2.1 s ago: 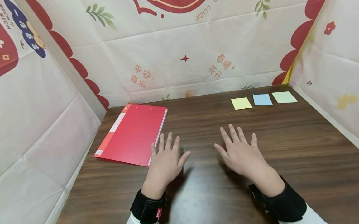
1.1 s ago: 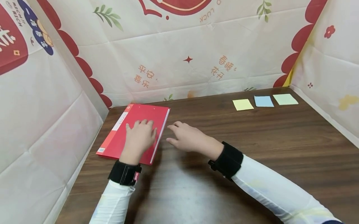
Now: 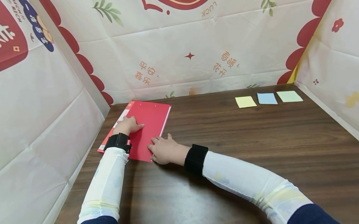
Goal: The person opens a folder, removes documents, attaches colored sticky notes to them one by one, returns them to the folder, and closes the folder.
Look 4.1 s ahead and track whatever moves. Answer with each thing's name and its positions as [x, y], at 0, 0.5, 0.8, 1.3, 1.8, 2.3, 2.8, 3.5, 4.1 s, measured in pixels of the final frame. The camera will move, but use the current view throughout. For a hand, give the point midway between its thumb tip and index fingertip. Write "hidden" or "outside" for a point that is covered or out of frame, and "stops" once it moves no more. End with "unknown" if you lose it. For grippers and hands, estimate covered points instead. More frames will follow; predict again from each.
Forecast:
red clip folder: [137, 130] [141, 132] [146, 134] [159, 139] [170, 143] [177, 146] [188, 153] [204, 154] [208, 154]
left hand: [144, 123] [146, 124] [151, 128] [157, 134] [166, 137] [171, 141] [182, 146] [198, 151] [224, 184]
right hand: [155, 153] [159, 155] [170, 161] [185, 167] [202, 170] [207, 171] [209, 161] [224, 162] [229, 163]

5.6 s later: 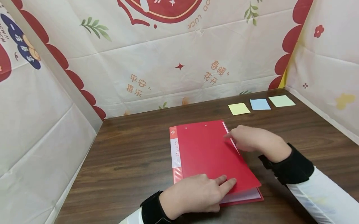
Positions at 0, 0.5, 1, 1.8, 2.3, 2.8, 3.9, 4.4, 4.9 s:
red clip folder: [208, 161] [208, 159] [210, 153] [198, 151] [180, 158] [176, 157] [178, 156] stops
left hand: [233, 192] [238, 184] [237, 180] [225, 164] [191, 153] [157, 142] [160, 155] [173, 158] [188, 163]

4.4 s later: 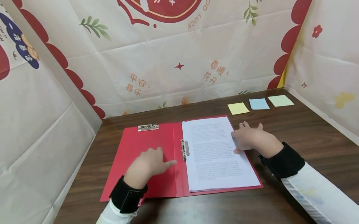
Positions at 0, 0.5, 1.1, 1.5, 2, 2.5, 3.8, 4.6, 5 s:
left hand: [173, 158] [188, 163] stops
right hand: [239, 144] [240, 145] [236, 141] [209, 157] [201, 168] [202, 168] [203, 166] [201, 168] [200, 169]

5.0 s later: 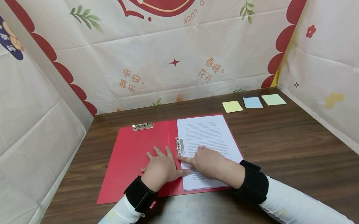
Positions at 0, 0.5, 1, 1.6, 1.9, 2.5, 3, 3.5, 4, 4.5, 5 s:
left hand: [184, 161] [183, 161] [182, 161] [184, 161] [184, 161] [184, 160] [185, 160] [184, 161] [184, 161] [183, 158] [176, 157]
right hand: [195, 167] [194, 168] [191, 168] [189, 157] [191, 152] [187, 156] [186, 150] [185, 148] [203, 159] [209, 167] [210, 168]

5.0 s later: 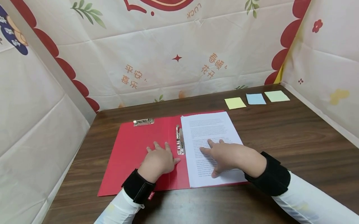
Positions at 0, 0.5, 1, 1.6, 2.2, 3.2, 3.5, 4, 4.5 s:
red clip folder: [173, 151] [153, 153] [139, 155] [134, 156] [134, 156] [105, 154] [88, 156] stops
left hand: [178, 154] [159, 160] [147, 160] [111, 153] [92, 161] [47, 133] [33, 126] [96, 115] [189, 145]

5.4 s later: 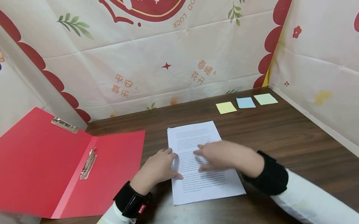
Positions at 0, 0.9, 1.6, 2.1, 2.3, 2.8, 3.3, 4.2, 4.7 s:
green sticky note pad: [266, 99] hidden [269, 107] [270, 104] [270, 103] [224, 104] [191, 136] [183, 148] [184, 149]
left hand: [185, 168] [185, 168] [185, 168] [186, 167] [186, 165] [185, 163] [195, 141] stops

